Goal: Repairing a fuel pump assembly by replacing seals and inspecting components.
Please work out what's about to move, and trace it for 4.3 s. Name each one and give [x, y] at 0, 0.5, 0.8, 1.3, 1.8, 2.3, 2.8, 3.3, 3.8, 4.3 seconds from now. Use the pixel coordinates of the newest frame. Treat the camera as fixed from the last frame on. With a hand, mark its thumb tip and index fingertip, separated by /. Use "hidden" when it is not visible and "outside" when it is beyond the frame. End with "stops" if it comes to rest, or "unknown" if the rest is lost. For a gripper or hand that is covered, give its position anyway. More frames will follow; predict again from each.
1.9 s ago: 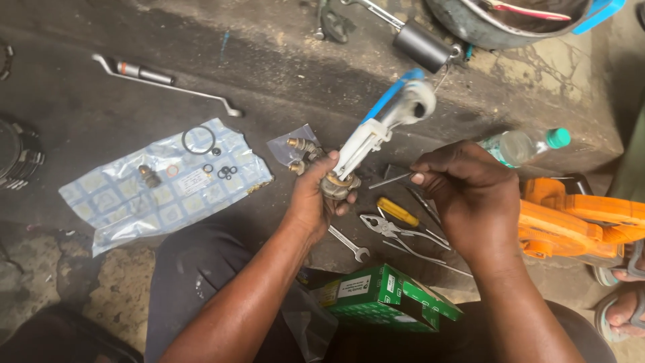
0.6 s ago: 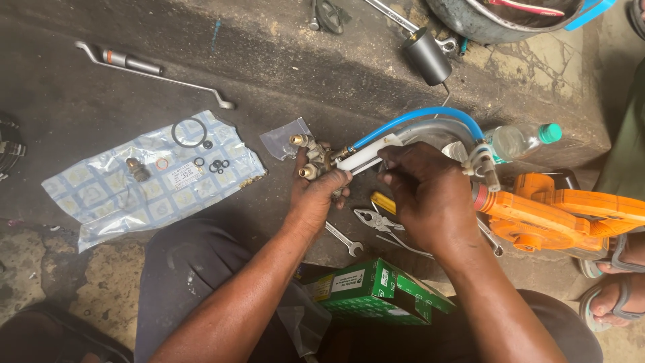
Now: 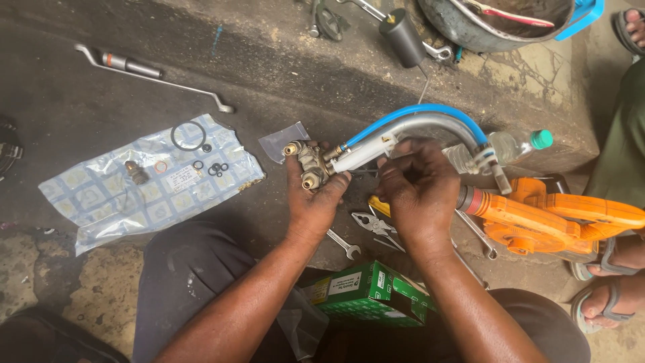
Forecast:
fuel pump assembly with blue hose and float: [381, 144] [383, 143] [381, 143] [382, 142] [382, 144] [386, 146] [367, 126] [382, 136] stops
left hand: [344, 176]/[314, 144] [343, 176]/[315, 143] [341, 175]/[313, 144] [343, 177]/[313, 144] [343, 176]/[313, 144] [345, 176]/[315, 143] [318, 161]/[314, 151] [334, 169]/[318, 151] [335, 170]/[317, 149] [334, 174]/[318, 152]
right hand: [384, 164]/[389, 156] [387, 165]/[393, 157] [386, 171]/[384, 162] [380, 165]/[386, 158] [387, 169]/[391, 159] [374, 179]/[371, 172] [375, 186]/[370, 182] [350, 172]/[354, 171] stops

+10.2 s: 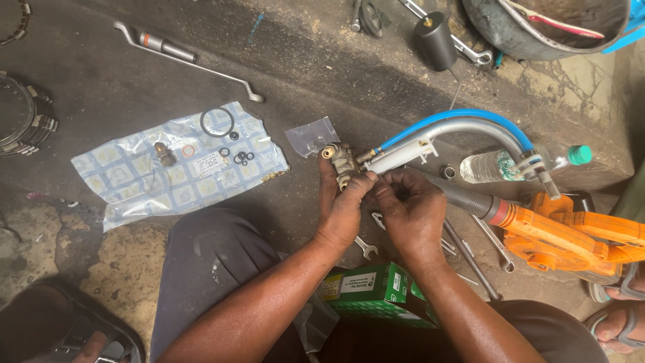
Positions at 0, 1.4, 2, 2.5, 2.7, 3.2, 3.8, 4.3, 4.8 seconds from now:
fuel pump assembly with blue hose and float: [418, 146] [400, 124] [403, 140] [407, 143] [408, 142] [408, 144] [407, 142] [410, 148] [412, 149]
left hand: [365, 177]/[349, 150] [343, 158]/[359, 158] [358, 179]/[351, 148] [360, 181]/[353, 149] [361, 182]/[355, 148] [362, 183]/[356, 148] [360, 180]/[379, 176] [363, 182]/[358, 154] [363, 181]/[354, 149]
right hand: [379, 182]/[379, 180] [406, 197]/[392, 182] [410, 192]/[404, 177] [401, 187]/[397, 177] [400, 187]/[398, 177] [403, 185]/[399, 178] [401, 181]/[396, 172] [402, 191]/[392, 179] [399, 193]/[390, 184]

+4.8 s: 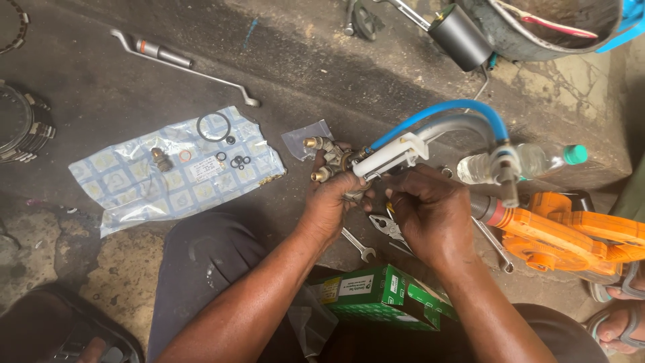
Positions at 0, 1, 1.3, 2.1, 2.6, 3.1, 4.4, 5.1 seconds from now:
fuel pump assembly with blue hose and float: [406, 147] [412, 150] [395, 154] [400, 155] [402, 152] [404, 151] [404, 153] [399, 140]
small metal Allen key: [383, 179] [398, 189] [411, 183] hidden hidden hidden hidden hidden
left hand: [358, 180]/[349, 148] [357, 165]/[350, 136] [343, 162]/[360, 137] [336, 156]/[364, 147] [338, 155]/[366, 149] [338, 154]/[369, 152] [359, 161]/[355, 153] [351, 154]/[347, 146]
right hand: [394, 192]/[384, 182] [398, 200]/[391, 190] [427, 193]/[422, 180] [404, 178]/[407, 176] [405, 181]/[404, 176] [403, 182]/[402, 173] [399, 175]/[393, 164] [400, 187]/[387, 187]

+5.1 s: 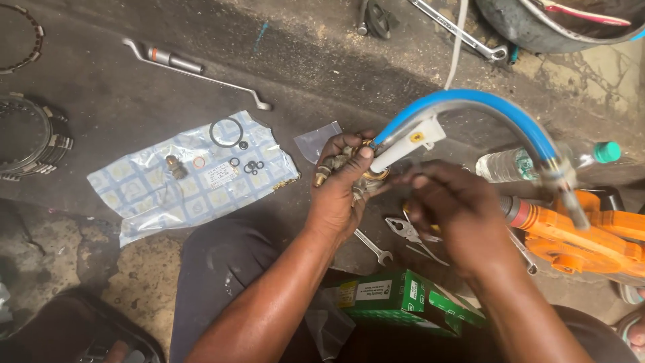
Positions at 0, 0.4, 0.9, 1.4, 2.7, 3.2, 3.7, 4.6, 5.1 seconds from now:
fuel pump assembly with blue hose and float: [416, 136] [397, 131] [410, 137] [413, 137] [426, 133] [433, 131] [420, 124] [432, 136] [433, 141]
left hand: [366, 151]/[361, 142] [359, 147]/[368, 144] [366, 147]/[388, 147] [362, 143]/[394, 149] [347, 138]/[366, 138] [355, 144]/[365, 135] [366, 152]/[358, 141] [369, 163]/[365, 144] [371, 168]/[366, 144]
right hand: [417, 185]/[403, 185] [466, 181]/[456, 169] [429, 168]/[424, 156] [423, 162]/[421, 151] [413, 167]/[415, 157] [407, 171]/[408, 156] [417, 183]/[421, 165] [405, 179]/[405, 171] [404, 182]/[400, 176]

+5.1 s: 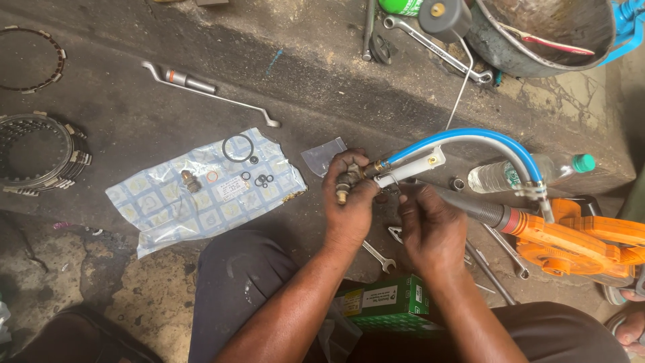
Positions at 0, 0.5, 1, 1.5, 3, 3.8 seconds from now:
fuel pump assembly with blue hose and float: [427, 159] [427, 165] [445, 184] [447, 176] [438, 186] [434, 183]
small metal Allen key: [396, 186] [393, 204] hidden hidden hidden hidden
left hand: [371, 185]/[367, 163] [371, 185]/[366, 165] [391, 181]/[388, 180] [383, 168]/[375, 171] [384, 164]/[381, 181] [386, 166]/[377, 180]
right hand: [403, 197]/[399, 191] [393, 222]/[397, 205] [399, 232]/[402, 206] [411, 186]/[404, 177] [411, 215]/[397, 199] [397, 208]/[394, 198]

